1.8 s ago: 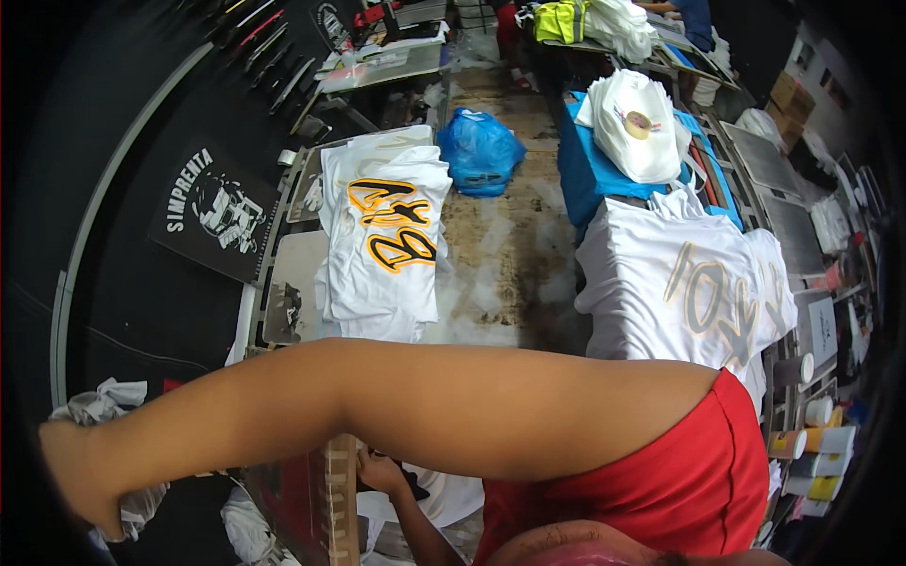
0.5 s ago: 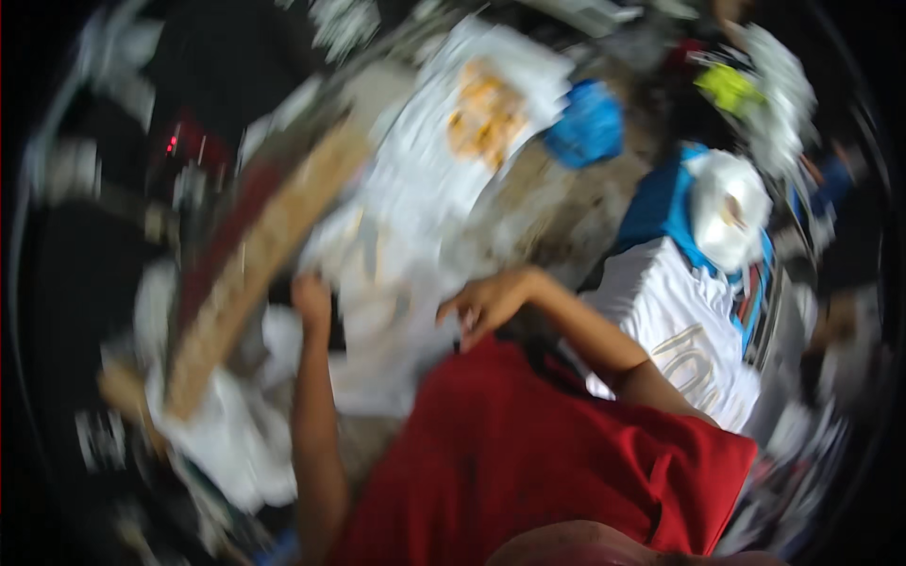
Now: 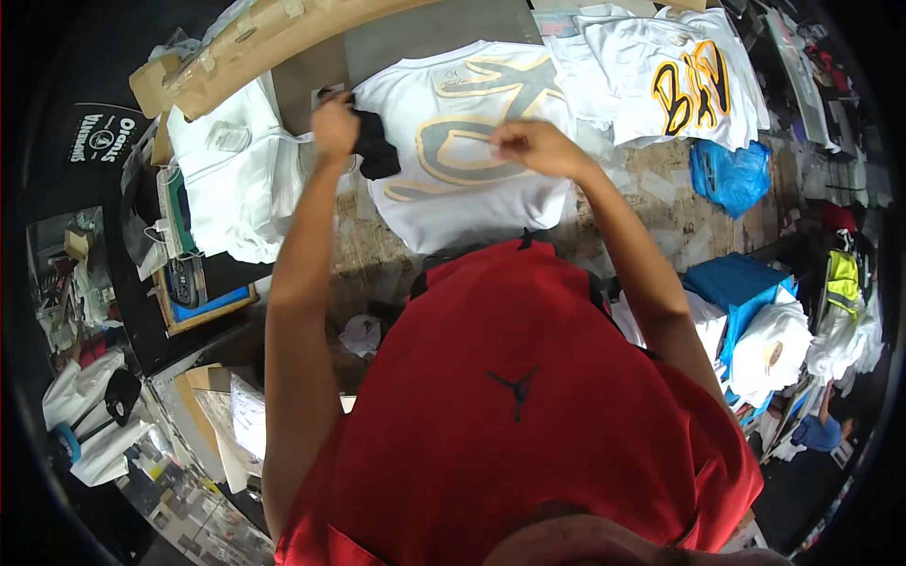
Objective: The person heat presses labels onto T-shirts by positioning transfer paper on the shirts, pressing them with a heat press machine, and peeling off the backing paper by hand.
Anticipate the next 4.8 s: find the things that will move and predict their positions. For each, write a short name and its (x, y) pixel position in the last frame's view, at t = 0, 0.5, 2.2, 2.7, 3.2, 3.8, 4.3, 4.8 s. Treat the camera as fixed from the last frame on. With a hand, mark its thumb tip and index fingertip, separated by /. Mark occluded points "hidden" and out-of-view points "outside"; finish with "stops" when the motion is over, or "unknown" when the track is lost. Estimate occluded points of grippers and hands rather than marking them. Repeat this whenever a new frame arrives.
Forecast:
red heat press top with lever handle: (269, 35) (269, 35) (432, 60) (477, 75) (471, 60) (467, 67) (448, 72) (446, 70)
black cloth: (372, 143) (325, 163) stops
white T-shirt with faint grey and yellow lettering: (464, 144) (462, 146) (476, 214) stops
left hand: (349, 103)/(350, 92) (381, 238)/(364, 234) (392, 198)/(366, 186) (460, 122)/(448, 88) (479, 128)/(464, 92) (456, 78)/(420, 50) (427, 27)/(389, 35) (423, 23)/(404, 39)
right hand: (500, 148)/(493, 139) (459, 73)/(468, 59) (216, 56)/outside (441, 159)/(449, 150) (445, 144)/(455, 136) (445, 134)/(454, 131) (426, 140)/(456, 144) (428, 136)/(457, 143)

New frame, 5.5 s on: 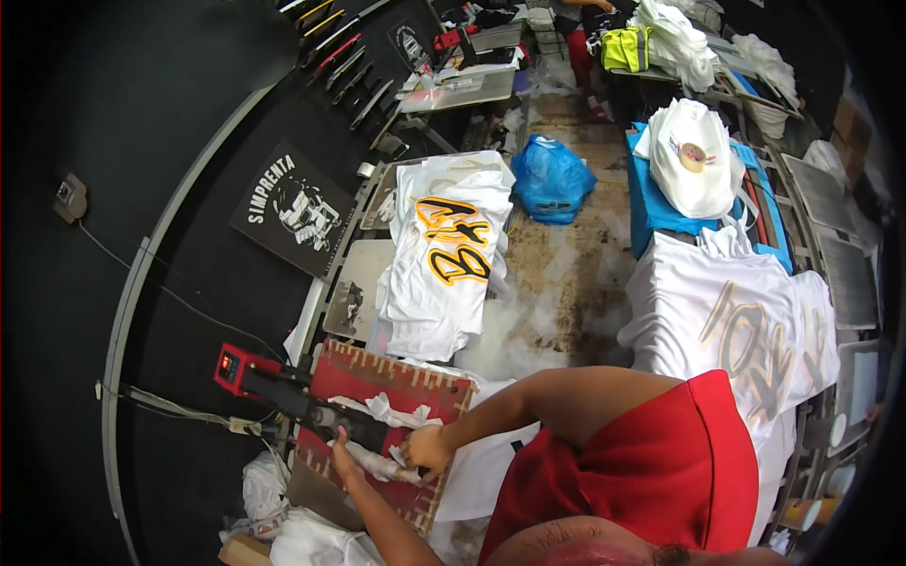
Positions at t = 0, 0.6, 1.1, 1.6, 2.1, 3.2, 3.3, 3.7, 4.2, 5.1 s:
white T-shirt with faint grey and yellow lettering: (478, 467) (478, 467) (478, 467) (478, 467) (478, 467) (478, 467) (478, 467) (478, 467) (478, 467) (442, 449)
left hand: (338, 421)/(342, 424) (332, 418)/(341, 420) (329, 429)/(334, 448) (344, 460)/(364, 458) (507, 495)/(510, 493) (510, 459)/(510, 465) (504, 463)/(505, 464) (505, 473)/(508, 468) (497, 471)/(497, 470) (381, 436)/(374, 430)
right hand: (422, 476)/(421, 455) (421, 480)/(411, 458) (405, 487)/(406, 475) (398, 460)/(409, 452) (563, 391)/(588, 405) (589, 382)/(596, 376) (574, 382)/(583, 370) (564, 397)/(572, 375) (553, 404)/(565, 391) (351, 409)/(345, 402)

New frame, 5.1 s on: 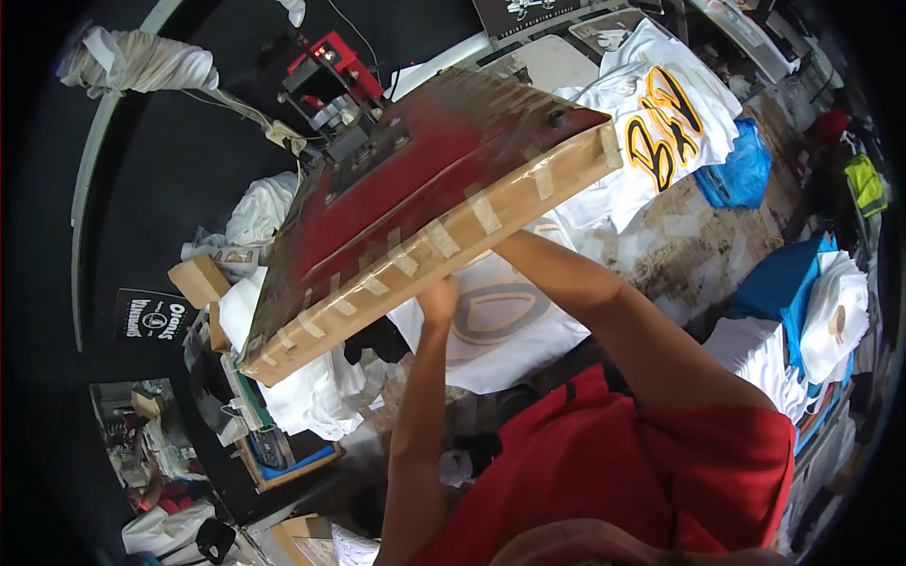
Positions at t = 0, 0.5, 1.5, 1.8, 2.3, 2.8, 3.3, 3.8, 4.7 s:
white T-shirt with faint grey and yellow lettering: (488, 314) (482, 320) (487, 319) (508, 334) (566, 340) (647, 310) (704, 420) (713, 425) (703, 365)
left hand: (442, 259)/(440, 246) (463, 289)/(459, 282) (374, 327)/(363, 334) (414, 374)/(402, 368) (589, 427)/(581, 411) (785, 278)/(793, 269) (676, 510)/(707, 490) (510, 402)/(515, 390) (535, 393)/(544, 389)
right hand: (429, 204)/(428, 191) (432, 205)/(427, 190) (547, 239)/(531, 225) (614, 288)/(603, 269) (646, 466)/(656, 455) (575, 510)/(576, 508) (648, 539)/(636, 533) (653, 552)/(647, 545) (730, 287)/(728, 292)

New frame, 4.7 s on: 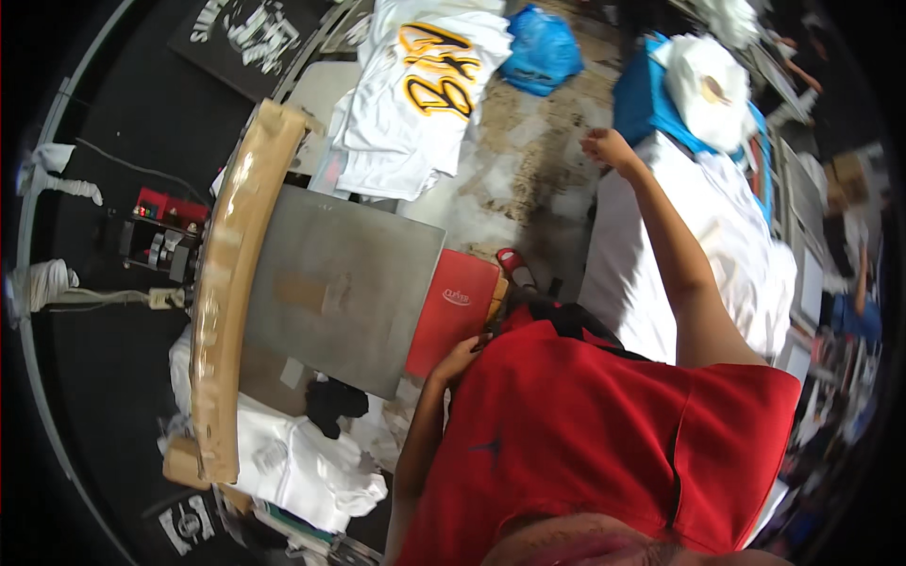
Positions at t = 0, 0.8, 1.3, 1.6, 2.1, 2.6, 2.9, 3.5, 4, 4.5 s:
white T-shirt with black and orange lettering: (425, 85) (432, 84) (428, 83) (482, 98) (605, 152) (545, 157) (553, 162) (587, 127) (660, 162) (595, 42)
left hand: (487, 345)/(494, 337) (507, 394)/(503, 390) (485, 303)/(477, 285) (463, 152)/(387, 148) (512, 151)/(520, 131) (462, 77)/(501, 83) (501, 91)/(518, 86) (469, 69)/(461, 68) (651, 236)/(648, 225) (585, 133)/(575, 106)
right hand: (579, 136)/(582, 142) (393, 128)/(394, 123) outside unknown

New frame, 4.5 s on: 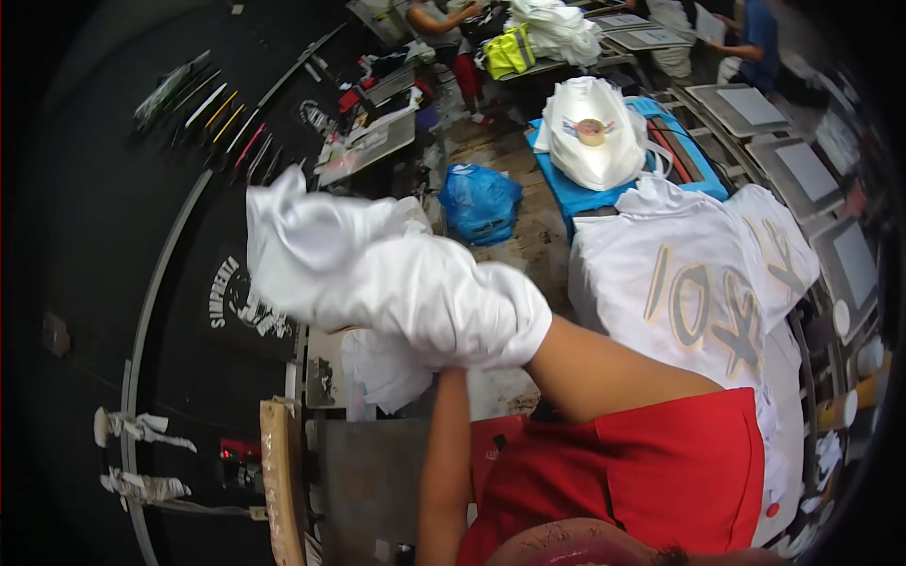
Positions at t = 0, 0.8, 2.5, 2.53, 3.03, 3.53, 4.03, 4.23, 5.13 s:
white T-shirt with black and orange lettering: (389, 283) (411, 388) (447, 527) (443, 527) (411, 536) (425, 516) hidden hidden outside
right hand: (377, 278)/(358, 275) (316, 286)/(306, 278) (401, 338)/(402, 348) (401, 347)/(401, 359) (368, 343)/(356, 362) unknown

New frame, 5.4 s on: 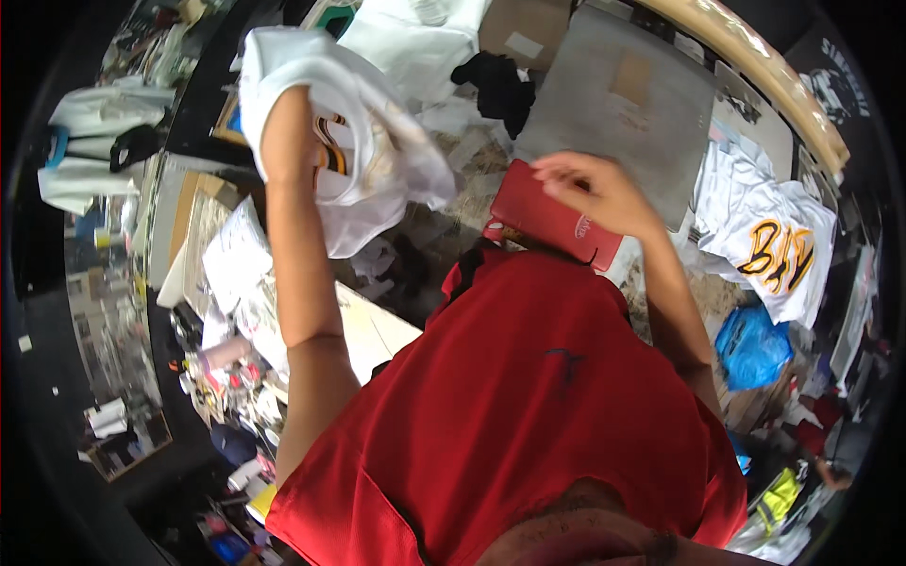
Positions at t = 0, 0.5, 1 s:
white T-shirt with black and orange lettering: (347, 134) (325, 182) (419, 198)
left hand: (298, 53)/(299, 36) (209, 142)/(221, 118) (387, 177)/(390, 143)
right hand: (553, 190)/(540, 157) (387, 154)/(385, 149) (402, 119)/(397, 113)

